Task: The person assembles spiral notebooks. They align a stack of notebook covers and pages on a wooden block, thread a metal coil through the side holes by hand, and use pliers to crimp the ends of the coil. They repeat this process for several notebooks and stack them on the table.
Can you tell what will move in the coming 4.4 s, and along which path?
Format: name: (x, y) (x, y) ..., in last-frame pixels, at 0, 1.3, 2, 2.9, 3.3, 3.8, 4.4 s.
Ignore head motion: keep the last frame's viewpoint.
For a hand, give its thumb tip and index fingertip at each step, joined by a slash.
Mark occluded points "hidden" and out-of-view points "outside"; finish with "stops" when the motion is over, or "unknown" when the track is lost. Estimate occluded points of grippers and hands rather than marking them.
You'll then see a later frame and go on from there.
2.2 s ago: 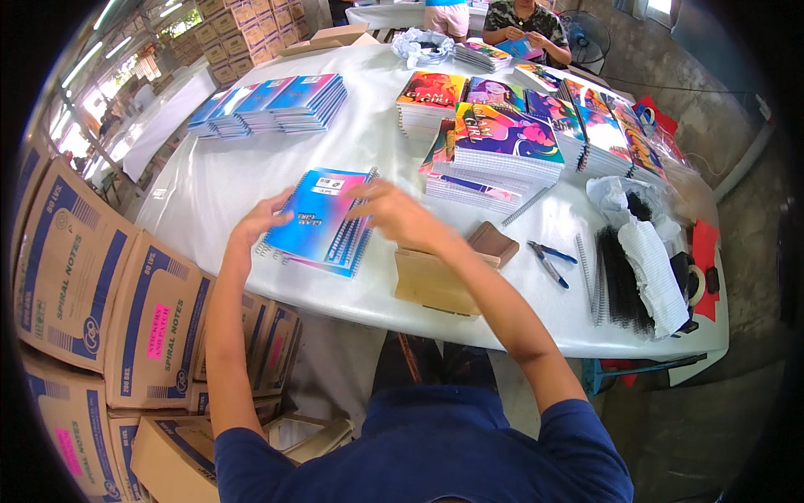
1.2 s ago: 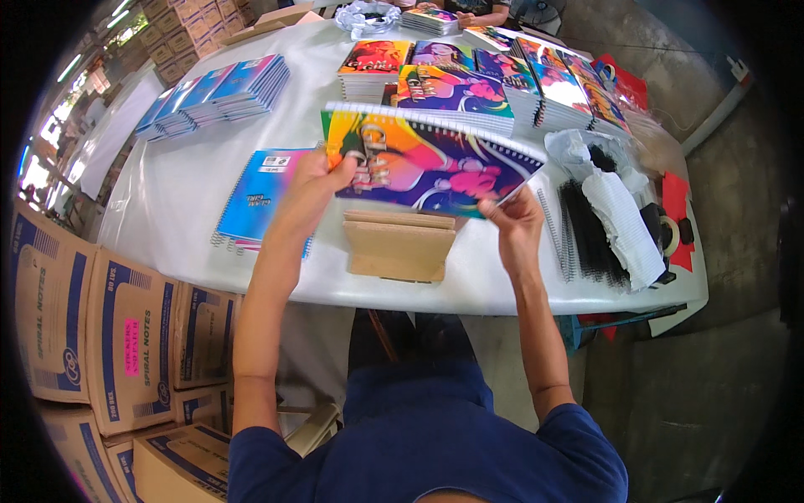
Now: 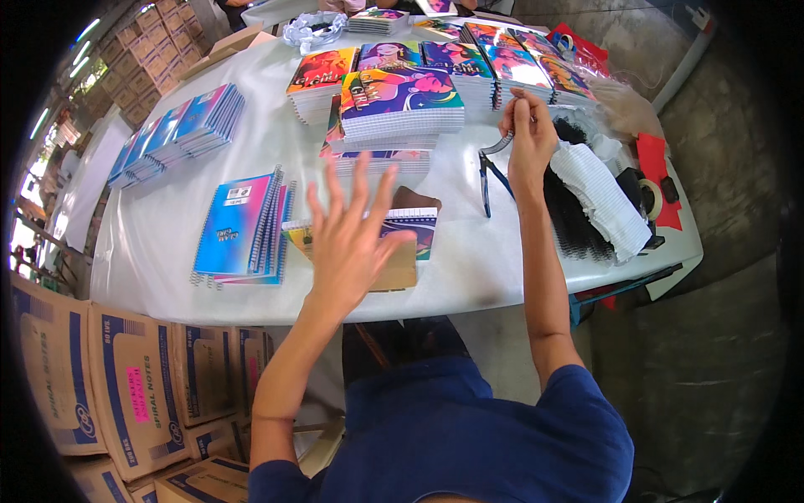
colorful Glam Girl notebook: (371, 234) (365, 238) (353, 240) (356, 233) (346, 231) (345, 234) (349, 229)
metal spiral coil: (499, 145) (464, 222) (455, 241) (469, 231) (446, 230) (425, 222) (390, 213)
brown rubber pad: (416, 200) (416, 200) (416, 200) (414, 204) (407, 207) (382, 207) (364, 187)
left hand: (410, 229)/(391, 168) (423, 231)/(427, 191) (439, 249)/(444, 203) (409, 236)/(395, 160) (392, 234)/(375, 162) (368, 237)/(345, 163) (333, 231)/(270, 172)
right hand: (516, 101)/(507, 95) (455, 225)/(447, 214) (447, 228)/(447, 225) (440, 211)/(421, 204) (438, 206)/(411, 201) (403, 198)/(388, 202) (388, 165)/(369, 186)

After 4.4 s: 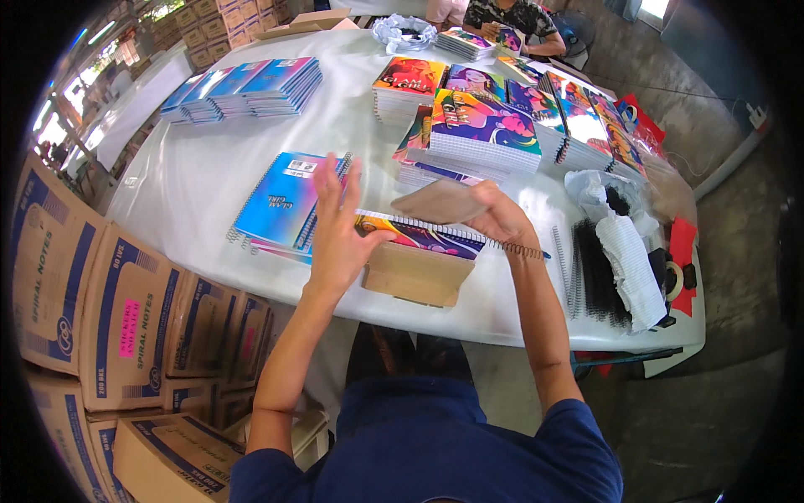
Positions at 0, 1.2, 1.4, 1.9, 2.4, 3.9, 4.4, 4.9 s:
colorful Glam Girl notebook: (418, 238) (427, 242) (416, 215) (419, 226) (415, 227) (287, 193) stops
colorful Glam Girl notebook: (485, 122) (485, 122) (485, 122) (485, 122) (485, 122) (470, 173) (421, 237) (435, 239)
metal spiral coil: (471, 235) (429, 225) (437, 195) (459, 249) (456, 247) hidden hidden hidden
metal spiral coil: (560, 260) (560, 260) (560, 260) (560, 260) (560, 260) (560, 260) (560, 260) (564, 240)
blue-handled pliers: (540, 254) (540, 254) (540, 254) (519, 268) (487, 302) (542, 259) stops
brown rubber pad: (437, 202) (411, 211) hidden hidden hidden (456, 219) stops
left hand: (395, 235)/(357, 159) (380, 218)/(371, 182) (366, 165)/(380, 157) (441, 284)/(448, 240) (430, 279)/(452, 239) (398, 163)/(401, 149) (370, 245)/(356, 206) (478, 245)/(478, 180)
right hand: (468, 189)/(441, 203) (424, 214)/(418, 211) (456, 243)/(451, 224) (501, 277)/(506, 255) (461, 312)/(456, 296) (517, 213)/(528, 216) (469, 277)/(467, 256) (553, 227)/(552, 228)

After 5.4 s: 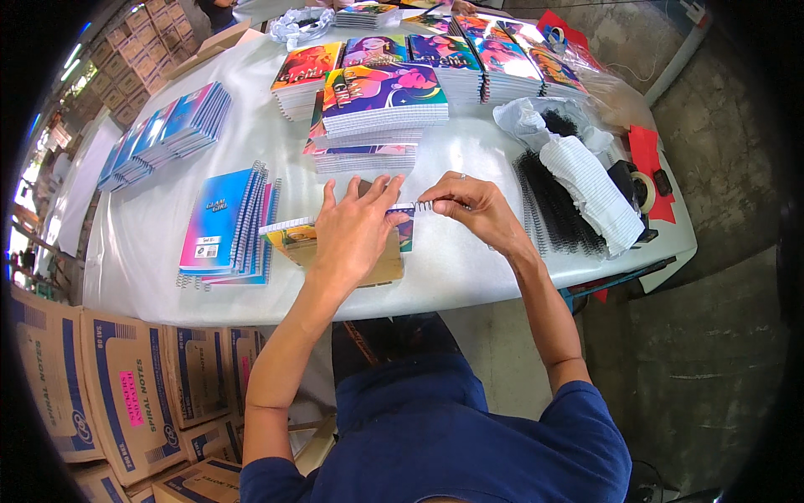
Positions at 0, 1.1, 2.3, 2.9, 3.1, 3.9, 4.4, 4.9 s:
colorful Glam Girl notebook: (339, 229) (331, 233) (330, 229) (326, 230) (327, 229) (337, 224) (345, 221) (268, 193)
metal spiral coil: (430, 206) (454, 234) (425, 217) (385, 213) (377, 213) (334, 219) (313, 218) (215, 181)
brown rubber pad: (368, 189) (368, 189) (382, 203) (346, 189) (332, 196) (300, 207) (284, 213) (352, 201)
left hand: (404, 220)/(399, 175) (432, 230)/(430, 180) (379, 229)/(356, 152) (346, 233)/(306, 157) (335, 232)/(291, 160) (296, 232)/(247, 201) (295, 230)/(257, 199) (189, 185)/(209, 143)
right hand: (433, 209)/(422, 203) (387, 219)/(375, 203) (410, 206)/(392, 198) (387, 187)/(363, 195) (370, 185)/(352, 192) (348, 193)/(330, 198) (325, 202)/(323, 209) (449, 212)/(451, 183)

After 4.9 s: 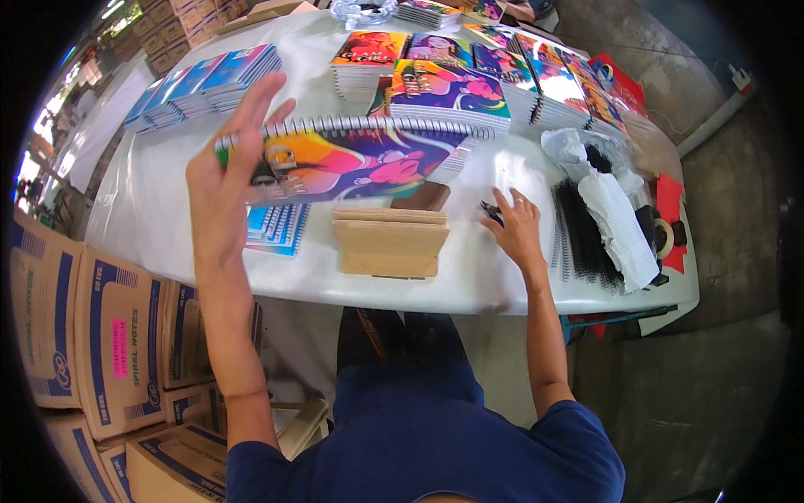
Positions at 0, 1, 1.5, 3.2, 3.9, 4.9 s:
colorful Glam Girl notebook: (345, 161) (364, 198) (365, 200) (238, 150) (252, 182) (254, 176)
colorful Glam Girl notebook: (448, 88) (448, 88) (448, 88) (448, 88) (448, 87) (414, 198)
metal spiral coil: (364, 124) (409, 201) (411, 207) hidden hidden hidden
blue-handled pliers: (495, 214) (445, 250) (442, 254) (509, 217) stops
left hand: (271, 127)/(291, 92) (400, 237)/(396, 191) (394, 245)/(398, 197) (196, 135)/(202, 123) (292, 155)/(293, 111) (364, 205)/(352, 172)
right hand: (487, 222)/(494, 195) (439, 261)/(438, 241) (435, 271)/(432, 239) (283, 179)/(268, 163) (488, 103)/(508, 113) (450, 229)/(451, 204)

